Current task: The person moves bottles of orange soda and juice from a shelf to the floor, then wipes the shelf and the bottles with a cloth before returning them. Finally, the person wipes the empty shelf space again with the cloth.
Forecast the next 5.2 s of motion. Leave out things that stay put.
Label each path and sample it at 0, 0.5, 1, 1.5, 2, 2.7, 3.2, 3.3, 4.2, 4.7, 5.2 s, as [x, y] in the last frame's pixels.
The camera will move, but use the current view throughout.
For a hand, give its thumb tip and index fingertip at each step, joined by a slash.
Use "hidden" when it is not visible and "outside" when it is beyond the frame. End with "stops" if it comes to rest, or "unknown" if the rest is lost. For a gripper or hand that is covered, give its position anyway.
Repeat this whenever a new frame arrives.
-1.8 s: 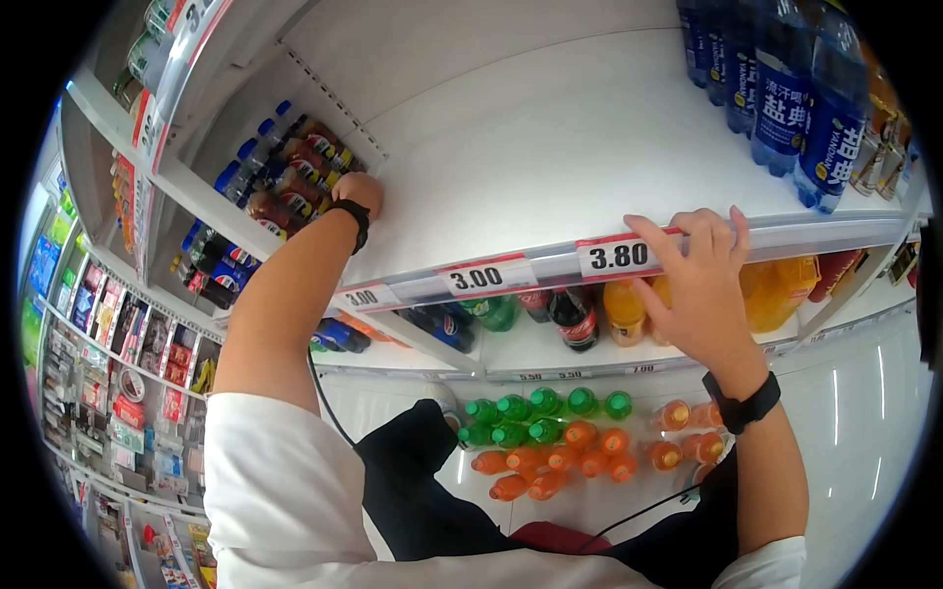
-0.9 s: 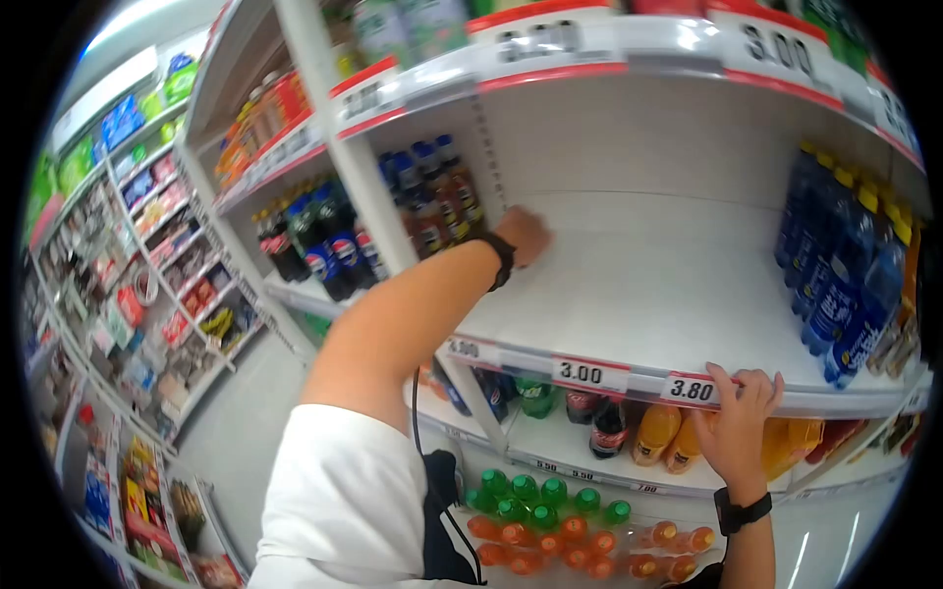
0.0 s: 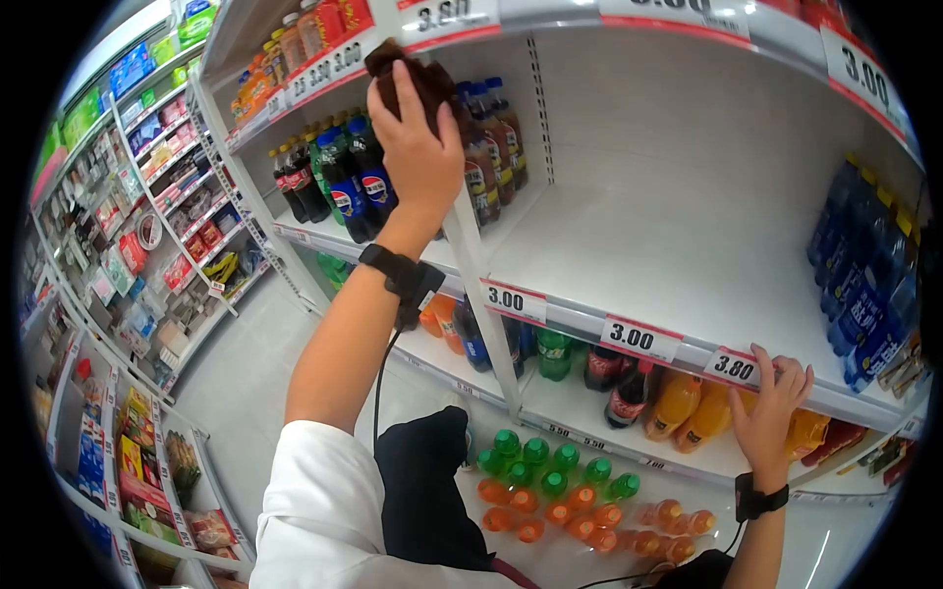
brown cloth: [417, 88] [452, 183] [407, 138] [429, 172] [446, 206] [408, 296] [574, 406] [584, 416] [585, 422] [586, 423] [601, 440]
left hand: [447, 102]/[401, 60] [459, 180]/[413, 145] [380, 122]/[407, 109] [397, 154]/[424, 149] [413, 197]/[434, 186] [379, 267]/[412, 249] [524, 383]/[573, 367] [537, 396]/[582, 380] [541, 401]/[583, 388] [542, 404]/[583, 391] [563, 425]/[606, 416]
right hand: [743, 388]/[760, 348] [744, 385]/[759, 347] [747, 385]/[759, 346] [749, 383]/[758, 348] [748, 382]/[758, 346] [744, 385]/[758, 346] [670, 451]/[681, 432] [633, 463]/[641, 448] [670, 437]/[665, 455] [678, 463]/[685, 463] [618, 462]/[624, 448]

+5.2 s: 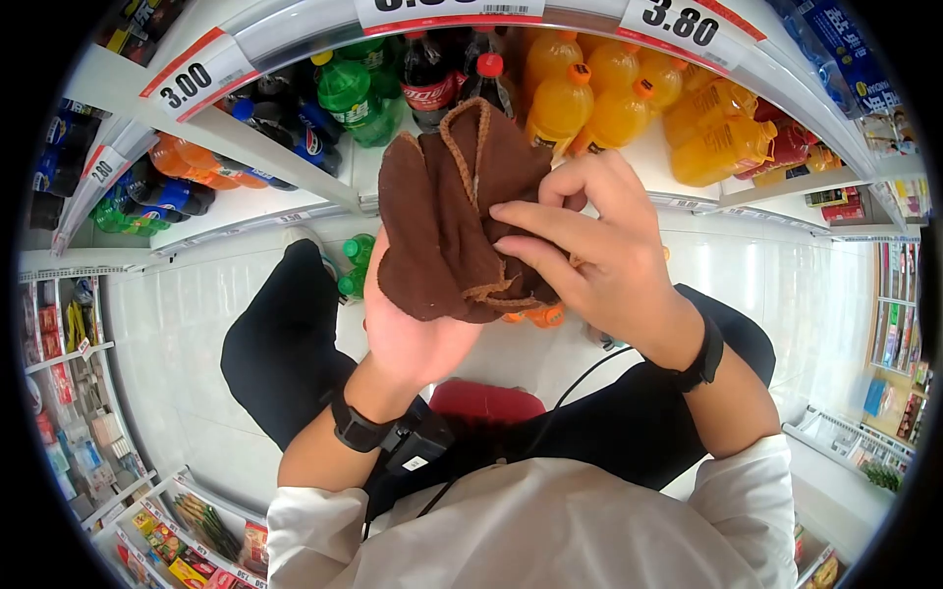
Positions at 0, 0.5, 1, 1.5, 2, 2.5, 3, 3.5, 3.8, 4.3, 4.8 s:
brown cloth: [464, 214] [481, 222] [472, 218] [464, 215] [477, 175] hidden outside outside outside outside hidden
right hand: [519, 242]/[518, 214] [559, 163]/[540, 180] [601, 135]/[620, 128] [603, 143]/[605, 110] [464, 374]/[410, 299] [541, 315]/[519, 233] [529, 357]/[515, 300] [537, 309]/[554, 280] [551, 306]/[574, 286] [572, 298]/[585, 278] outside/[369, 582]

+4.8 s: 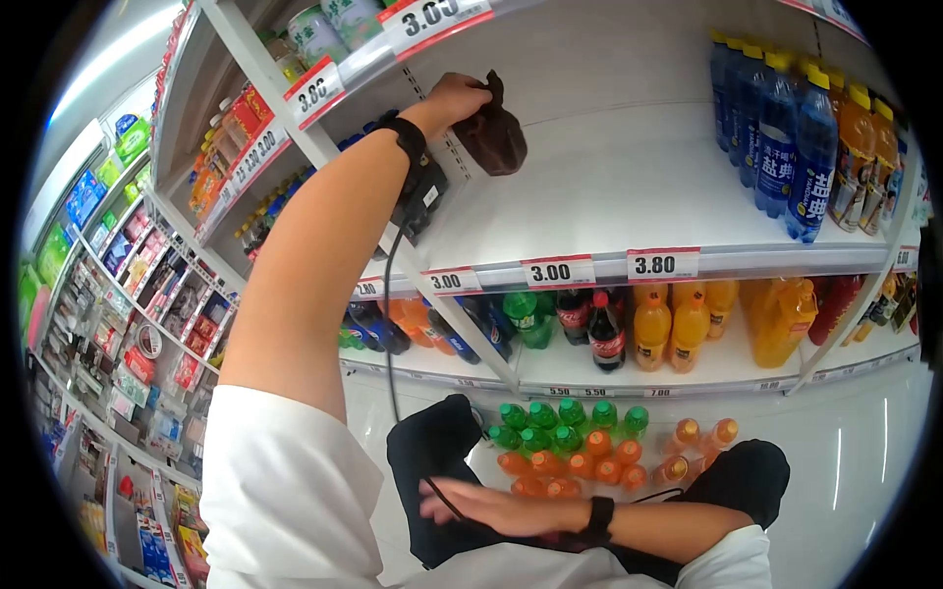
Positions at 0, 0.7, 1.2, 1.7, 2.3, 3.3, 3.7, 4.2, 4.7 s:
brown cloth: [492, 135] [442, 87] [430, 79] [460, 48] [661, 12] [676, 37] [679, 70] [687, 122] [637, 123]
left hand: [488, 91]/[488, 96] [417, 70]/[397, 68] [430, 57]/[414, 56] [482, 42]/[452, 37] [677, 22]/outside [677, 65]/[708, 55] [686, 100]/[708, 92] [675, 139]/[699, 142] [622, 138]/[639, 146]
right hand: [462, 509]/[435, 531] [525, 449]/[504, 432] [541, 459]/[507, 448] [541, 465]/[523, 449] [556, 455]/[543, 447] [566, 437]/[552, 440] [573, 433]/[553, 450] [570, 456]/[557, 455] [562, 445]/[545, 468]

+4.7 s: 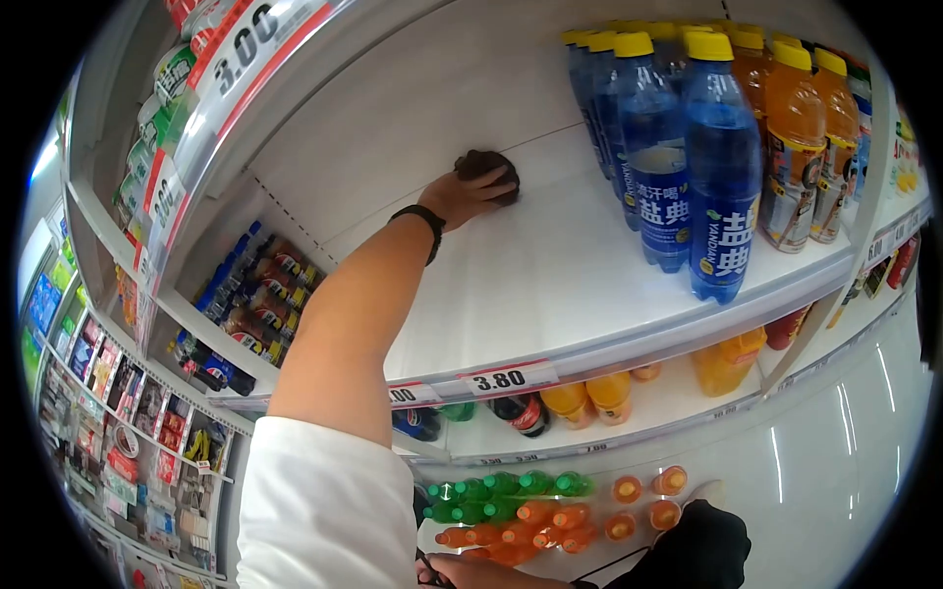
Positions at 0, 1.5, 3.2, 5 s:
brown cloth: [488, 175] [328, 263] [333, 116] [285, 195]
left hand: [470, 201]/[497, 201] [324, 251]/[315, 242] [342, 110]/[303, 103] [275, 179]/[289, 168]
right hand: [425, 563]/[419, 578] [414, 559]/[415, 560] [427, 564]/[416, 561] outside/[424, 585]

